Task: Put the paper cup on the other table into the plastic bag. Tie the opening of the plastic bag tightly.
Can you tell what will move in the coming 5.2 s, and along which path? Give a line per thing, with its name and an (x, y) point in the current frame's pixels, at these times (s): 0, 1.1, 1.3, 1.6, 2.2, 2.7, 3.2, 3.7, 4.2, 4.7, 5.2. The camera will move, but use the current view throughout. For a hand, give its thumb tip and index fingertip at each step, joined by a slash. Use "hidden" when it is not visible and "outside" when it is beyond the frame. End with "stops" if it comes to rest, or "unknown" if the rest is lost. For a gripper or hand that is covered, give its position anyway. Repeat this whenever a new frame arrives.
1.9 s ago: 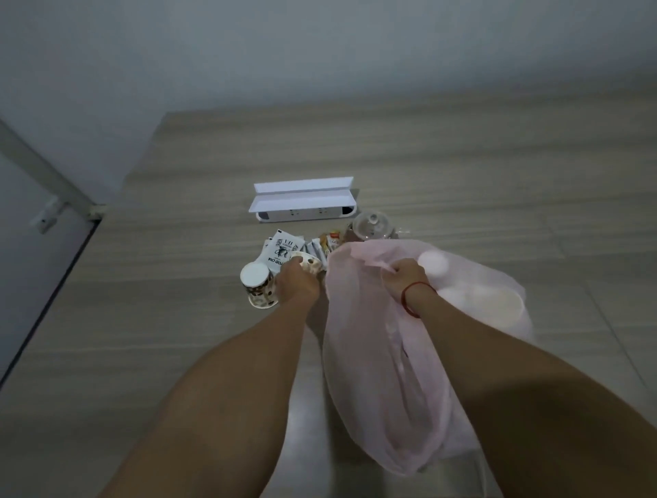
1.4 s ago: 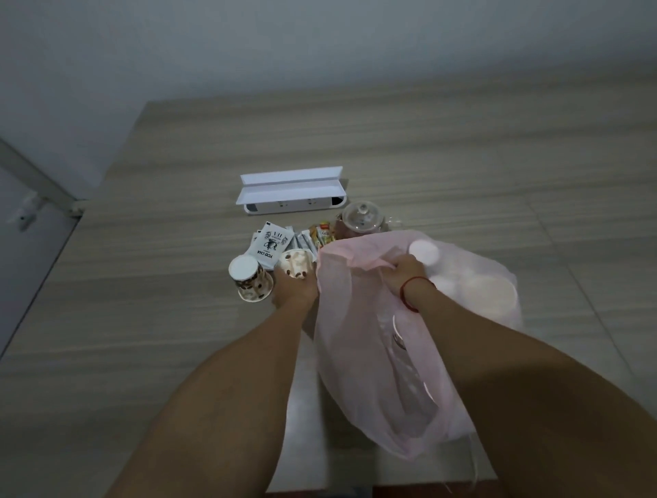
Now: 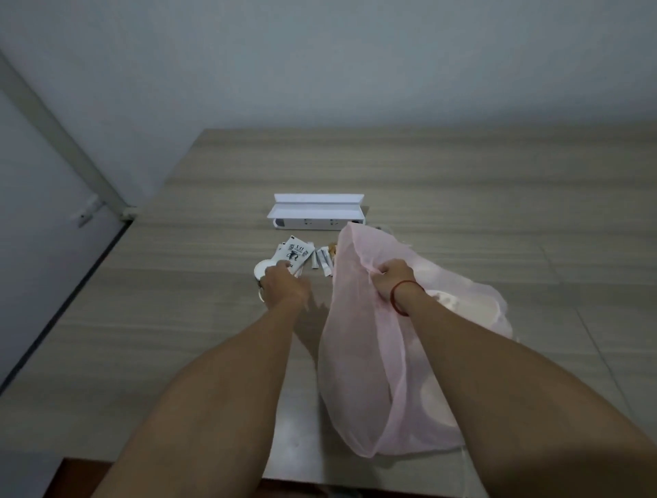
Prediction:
pink plastic bag: (390, 344) (389, 349) (406, 366) (409, 362) (394, 349) (358, 330) (312, 328) (308, 320) (298, 330) (300, 324) (314, 340)
patterned paper cup: (265, 277) (322, 316) (370, 369) (433, 497) (433, 497) hidden hidden hidden hidden hidden hidden
left hand: (300, 276)/(290, 265) (308, 266)/(292, 273) (346, 282)/(327, 289) (389, 309)/(386, 341) (336, 361)/(331, 351) (237, 292)/(243, 286) (211, 267)/(212, 272) (204, 249)/(206, 264) (198, 265)/(199, 272) (183, 262)/(185, 270) (255, 266)/(246, 285)
right hand: (374, 273)/(372, 283) (395, 278)/(393, 280) (417, 283)/(410, 284) (440, 280)/(428, 279) (405, 294)/(395, 297) (433, 264)/(421, 263) (396, 251)/(395, 244) (420, 245)/(408, 250) (395, 255)/(387, 256) (400, 251)/(394, 257) (377, 241)/(374, 271)

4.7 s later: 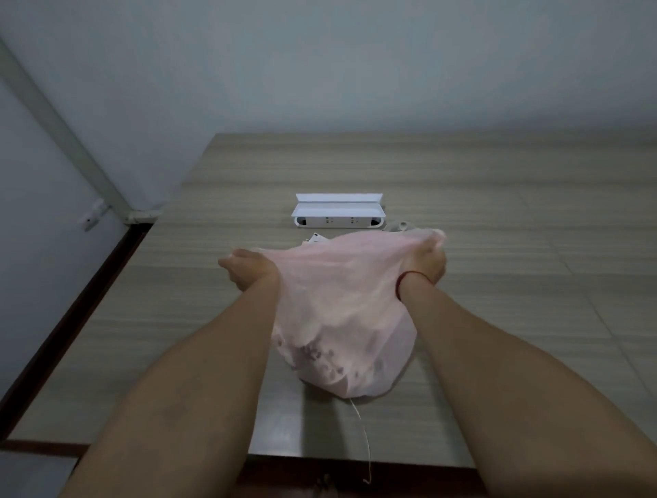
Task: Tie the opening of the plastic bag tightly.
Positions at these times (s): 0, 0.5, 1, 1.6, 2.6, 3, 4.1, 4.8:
pink plastic bag: (344, 310) (356, 326) (362, 328) (362, 324) (374, 340) (369, 345) (376, 350) (375, 343)
left hand: (232, 253)/(230, 262) (298, 258)/(286, 277) (297, 263)/(282, 275) (291, 239)/(296, 247) (332, 242)/(354, 259) (340, 268)/(351, 265) (359, 266)/(376, 270) (359, 269)/(365, 280)
right hand: (438, 240)/(428, 247) (416, 231)/(408, 261) (413, 236)/(408, 257) (414, 241)/(400, 251) (379, 245)/(362, 265) (360, 259)/(363, 277) (377, 249)/(364, 269) (366, 244)/(360, 271)

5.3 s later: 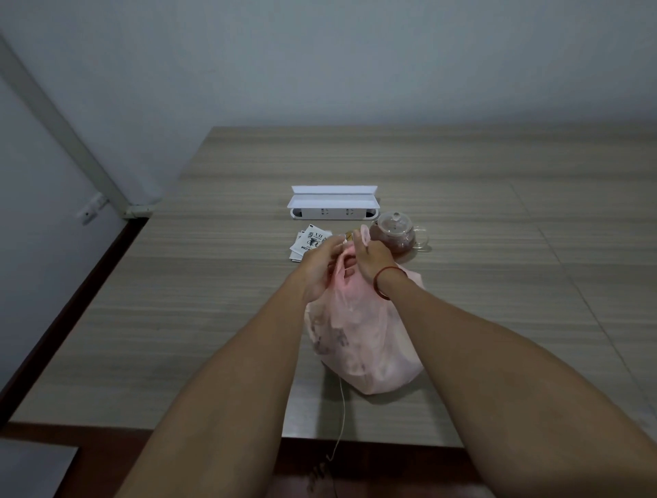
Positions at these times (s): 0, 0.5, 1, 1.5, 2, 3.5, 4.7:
pink plastic bag: (359, 327) (357, 315) (360, 316) (360, 311) (362, 320) (366, 323) (363, 317)
left hand: (351, 244)/(356, 250) (308, 261)/(313, 260) (338, 268)/(329, 266) (329, 244)/(340, 245) (334, 257)/(349, 255) (353, 260)/(347, 262) (355, 261)/(348, 259)
right hand: (355, 230)/(354, 257) (369, 248)/(378, 259) (371, 247)/(374, 267) (357, 247)/(351, 257) (368, 261)/(358, 265) (360, 252)/(351, 266) (357, 250)/(357, 273)

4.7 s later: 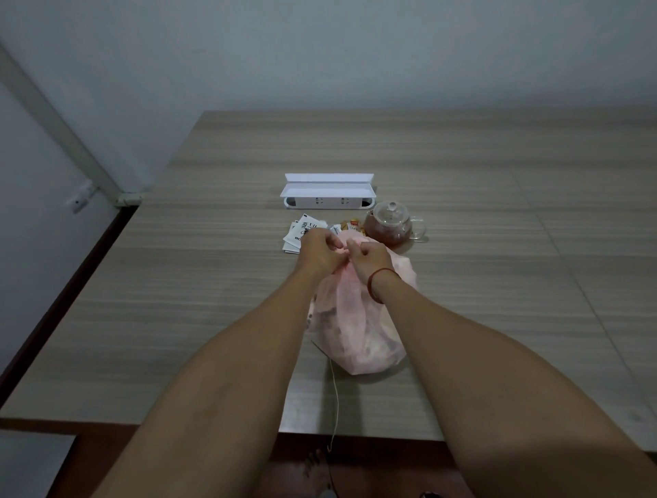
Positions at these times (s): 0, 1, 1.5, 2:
left hand: (349, 253)/(341, 251) (329, 258)/(329, 251) (306, 254)/(302, 254) (301, 272)/(292, 288)
right hand: (350, 241)/(350, 265) (351, 247)/(350, 267) (390, 242)/(399, 255) (355, 291)/(374, 291)

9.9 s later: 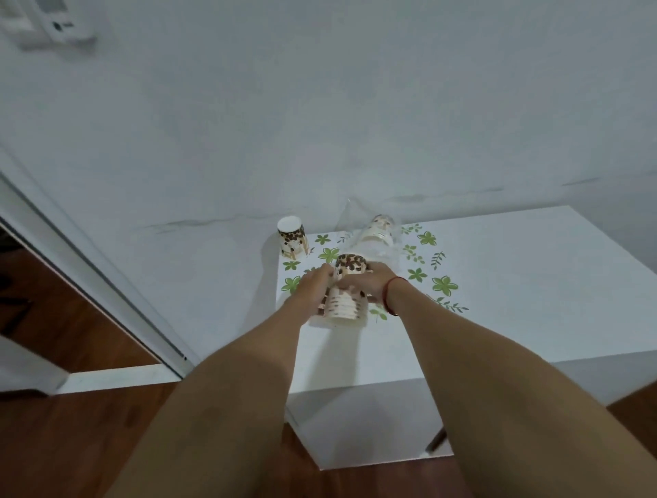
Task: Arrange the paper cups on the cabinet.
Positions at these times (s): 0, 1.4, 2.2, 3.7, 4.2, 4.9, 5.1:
clear plastic cup sleeve: (372, 236) (372, 236) (368, 248) (389, 230) (390, 240) (403, 258) (390, 255)
stack of patterned paper cups: (348, 286) (292, 221) (293, 226) stops
stack of patterned paper cups: (380, 230) (380, 230) (380, 230) (386, 234) (395, 251) (403, 275) (391, 273)
left hand: (330, 272)/(339, 281) (285, 206)/(282, 215) (334, 240)/(334, 257) (370, 228)/(368, 235) (363, 231)/(376, 250) (386, 249)/(381, 270) (384, 262)/(378, 270)
right hand: (336, 286)/(345, 276) (282, 236)/(299, 217) (369, 279)/(367, 258) (386, 241)/(390, 239) (411, 247)/(408, 245) (431, 273)/(422, 264) (413, 272)/(406, 266)

